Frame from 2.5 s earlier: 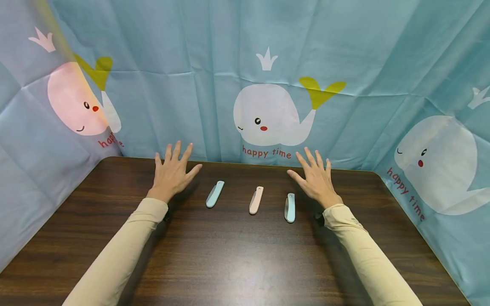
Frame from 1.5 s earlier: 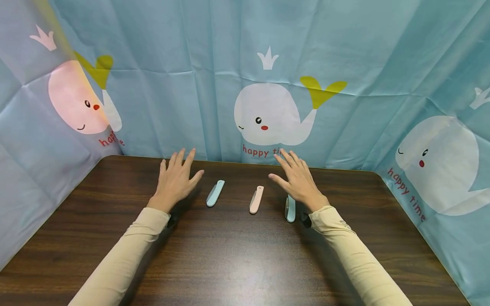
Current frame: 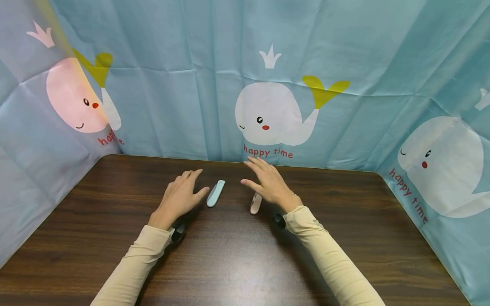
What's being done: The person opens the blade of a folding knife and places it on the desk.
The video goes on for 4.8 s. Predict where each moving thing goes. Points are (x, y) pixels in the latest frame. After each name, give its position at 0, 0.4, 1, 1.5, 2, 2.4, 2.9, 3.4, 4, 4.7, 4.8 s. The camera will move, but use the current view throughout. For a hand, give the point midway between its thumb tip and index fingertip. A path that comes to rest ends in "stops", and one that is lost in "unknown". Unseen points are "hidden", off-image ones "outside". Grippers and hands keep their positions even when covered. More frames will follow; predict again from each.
light blue folding knife: (216, 193) (216, 193) (216, 193) (216, 193) (216, 192) (217, 193) (219, 193) (220, 194) (223, 194) (229, 195) (231, 196)
left hand: (198, 179) (201, 183) (204, 190) (205, 196) (205, 201) (206, 203) (207, 204) (206, 205) (206, 203) (211, 203) (213, 203)
right hand: (238, 172) (232, 174) (225, 179) (219, 185) (215, 187) (216, 188) (220, 185) (223, 187) (226, 189) (235, 192) (237, 194)

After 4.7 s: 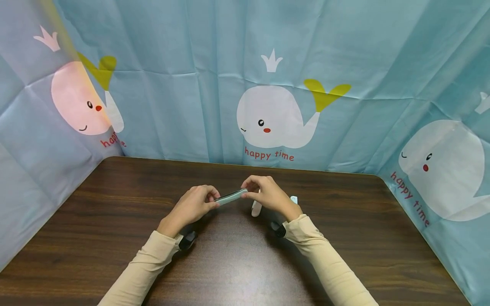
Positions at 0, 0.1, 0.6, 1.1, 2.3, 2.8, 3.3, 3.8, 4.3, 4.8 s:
light blue folding knife: (230, 197) (232, 198) (240, 201) (246, 201) (246, 197) (247, 204) (248, 209) stops
left hand: (213, 205) (215, 205) (221, 207) (227, 206) (234, 197) (236, 202) (238, 206) (240, 210) (237, 211) (235, 211)
right hand: (237, 194) (238, 196) (247, 201) (253, 204) (251, 211) (248, 207) stops

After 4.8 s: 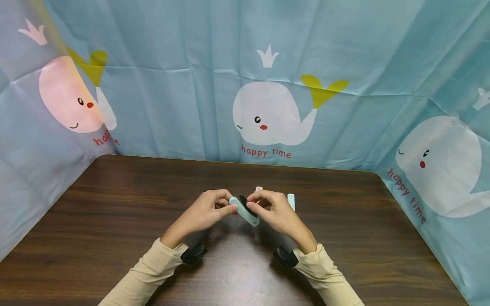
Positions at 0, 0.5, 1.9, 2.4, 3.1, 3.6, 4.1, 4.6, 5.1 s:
light blue folding knife: (244, 212) (246, 217) (240, 217) (238, 213) (234, 204) (235, 210) (237, 212) (237, 213) (235, 205)
left hand: (231, 210) (234, 211) (230, 214) (227, 211) (223, 202) (228, 210) (230, 216) (230, 218) (228, 209)
right hand: (241, 206) (240, 209) (245, 206) (249, 204) (253, 199) (250, 202) (249, 202) (249, 202) (256, 197)

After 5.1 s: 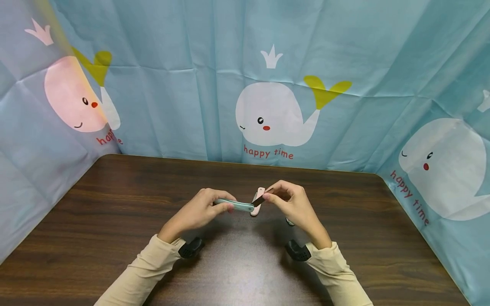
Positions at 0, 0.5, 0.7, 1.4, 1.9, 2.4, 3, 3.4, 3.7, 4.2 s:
light blue folding knife: (237, 205) (235, 194) (235, 192) (235, 195) (236, 196) (235, 197) (236, 198) (229, 193) (223, 189) (214, 184)
left hand: (231, 209) (227, 197) (227, 194) (226, 199) (220, 202) (217, 204) (217, 206) (209, 200) (202, 197) (194, 191)
right hand: (259, 198) (266, 193) (266, 195) (267, 191) (269, 189) (268, 190) (266, 184) (257, 176) (249, 170) (239, 168)

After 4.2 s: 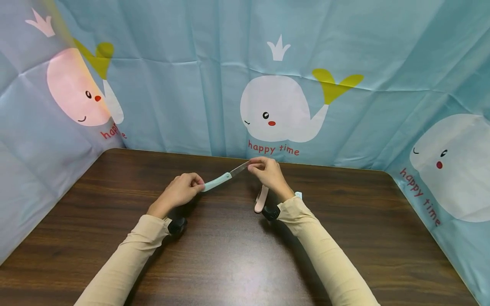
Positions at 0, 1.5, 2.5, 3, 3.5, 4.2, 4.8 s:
left hand: (198, 187) (200, 187) (231, 196) (242, 201) (248, 208) (247, 214) (246, 215)
right hand: (244, 164) (243, 171) (261, 180) (262, 186) (260, 190) (258, 193) (259, 194)

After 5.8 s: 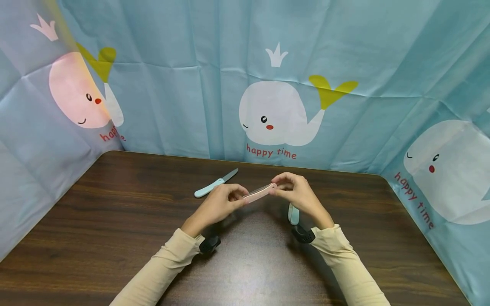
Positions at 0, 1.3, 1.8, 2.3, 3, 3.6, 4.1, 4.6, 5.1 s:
pink folding knife: (260, 193) (257, 198) (255, 199) (256, 205) stops
left hand: (243, 200) (240, 199) (241, 198) (244, 205) (245, 209) (243, 209) (243, 210) (240, 207) (244, 208)
right hand: (267, 189) (265, 202) (260, 202) (256, 206) (256, 204) (252, 205) (257, 201) (265, 194) (261, 198)

